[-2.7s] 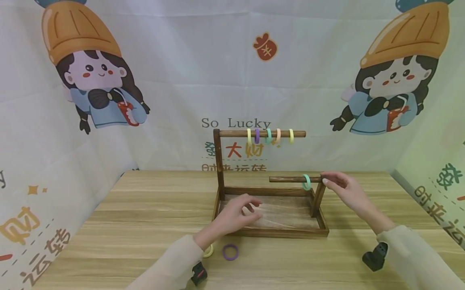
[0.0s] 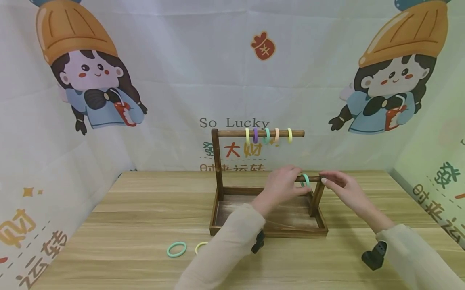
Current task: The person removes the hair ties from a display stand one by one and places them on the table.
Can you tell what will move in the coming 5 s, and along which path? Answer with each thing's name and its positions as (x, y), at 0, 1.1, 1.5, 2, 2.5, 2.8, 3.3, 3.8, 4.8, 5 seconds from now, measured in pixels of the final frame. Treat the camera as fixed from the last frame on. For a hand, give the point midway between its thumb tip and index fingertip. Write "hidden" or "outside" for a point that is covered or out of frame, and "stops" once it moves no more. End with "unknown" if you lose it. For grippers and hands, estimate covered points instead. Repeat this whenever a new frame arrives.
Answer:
mint green hair tie: (306, 180) (301, 181) (294, 180) (284, 180) (275, 179) (269, 179) (263, 181) (261, 187) (258, 209) (259, 213)
left hand: (296, 178) (294, 179) (287, 178) (278, 177) (271, 177) (267, 178) (261, 178) (258, 183) (256, 205) (258, 210)

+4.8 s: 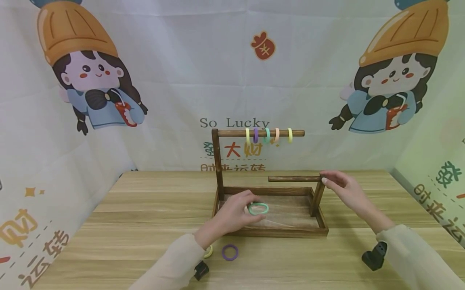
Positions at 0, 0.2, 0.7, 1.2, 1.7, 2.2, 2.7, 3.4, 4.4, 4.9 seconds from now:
mint green hair tie: (258, 209) (259, 213) (262, 227) (262, 237) (260, 247) (256, 251) stops
left hand: (257, 205) (258, 210) (259, 222) (259, 234) (257, 242) (254, 246) (254, 247) (244, 210) (217, 209) unknown

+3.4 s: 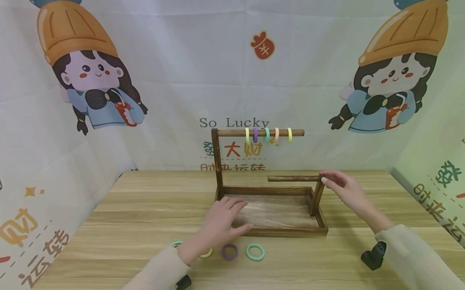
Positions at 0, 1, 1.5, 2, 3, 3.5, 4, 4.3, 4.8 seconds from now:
left hand: (244, 209) (217, 209) unknown
right hand: (310, 173) (309, 173) (311, 167) (311, 147) (288, 134) (278, 135) (277, 135) (278, 135) (281, 135)

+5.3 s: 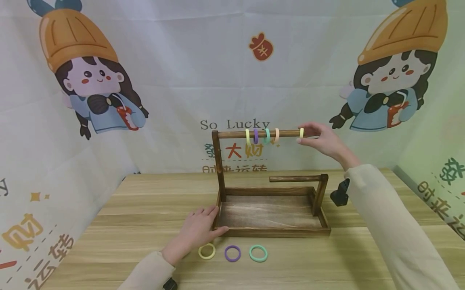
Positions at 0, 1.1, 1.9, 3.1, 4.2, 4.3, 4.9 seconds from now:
yellow hair tie: (302, 134) (319, 143) (320, 151) (307, 182) (293, 226) (291, 229) (286, 240)
right hand: (287, 135) (303, 143) (304, 148) (292, 179) (279, 221) (278, 223) (272, 234)

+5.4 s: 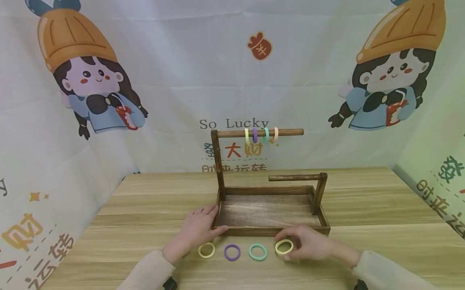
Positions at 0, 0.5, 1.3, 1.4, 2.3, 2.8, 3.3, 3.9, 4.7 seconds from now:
right hand: (271, 242) (271, 243) (277, 218) (279, 212) (288, 171) (289, 153) (287, 138) (279, 127) (269, 131)

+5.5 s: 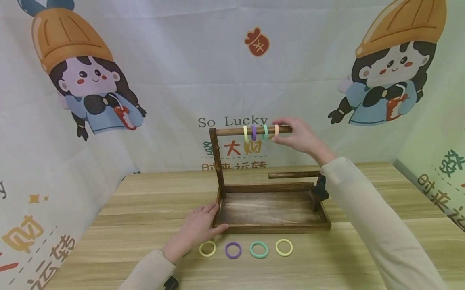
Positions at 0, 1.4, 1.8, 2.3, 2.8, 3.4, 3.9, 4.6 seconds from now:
peach hair tie: (276, 131) (289, 128) (292, 128) (293, 126) (299, 123) (299, 124) (301, 126) (306, 128)
right hand: (265, 133) (277, 131) (279, 130) (281, 130) (284, 126) (287, 125) (288, 125) (296, 123)

